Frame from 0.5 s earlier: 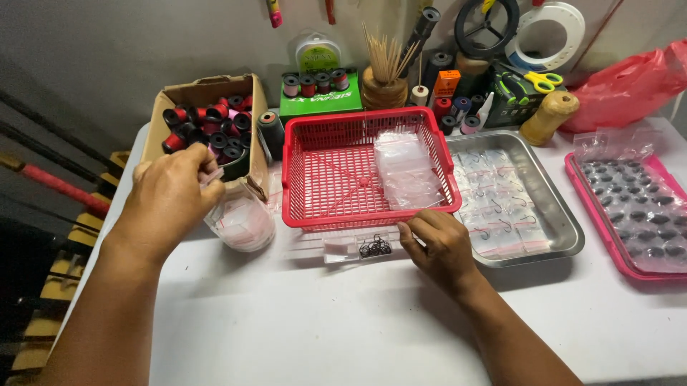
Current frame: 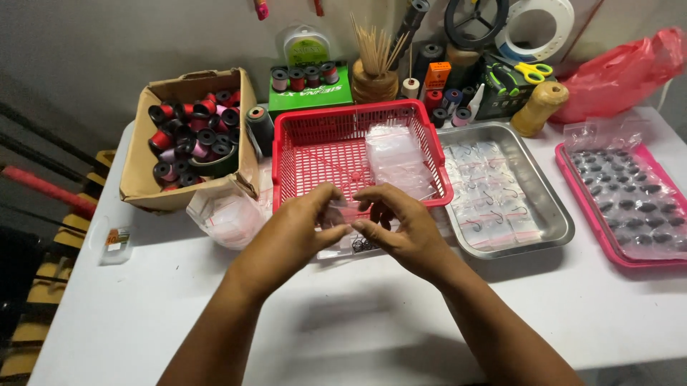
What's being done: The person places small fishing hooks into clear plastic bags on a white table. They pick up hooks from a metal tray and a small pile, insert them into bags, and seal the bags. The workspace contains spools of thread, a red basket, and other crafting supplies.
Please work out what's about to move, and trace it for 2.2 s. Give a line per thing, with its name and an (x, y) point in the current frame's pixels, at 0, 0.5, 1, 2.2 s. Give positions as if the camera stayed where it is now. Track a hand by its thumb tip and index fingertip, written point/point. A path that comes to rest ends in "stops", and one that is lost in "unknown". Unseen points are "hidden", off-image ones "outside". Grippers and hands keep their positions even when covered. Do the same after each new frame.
small clear zip bag with red strip: (347, 212) (366, 213) (372, 221) (375, 230)
left hand: (346, 235)/(350, 207) (365, 222)/(365, 207) (373, 222)/(371, 227) (370, 224)/(371, 221)
right hand: (354, 223)/(352, 201) (380, 216)/(378, 208) (387, 214)/(383, 212) (381, 233)/(385, 219)

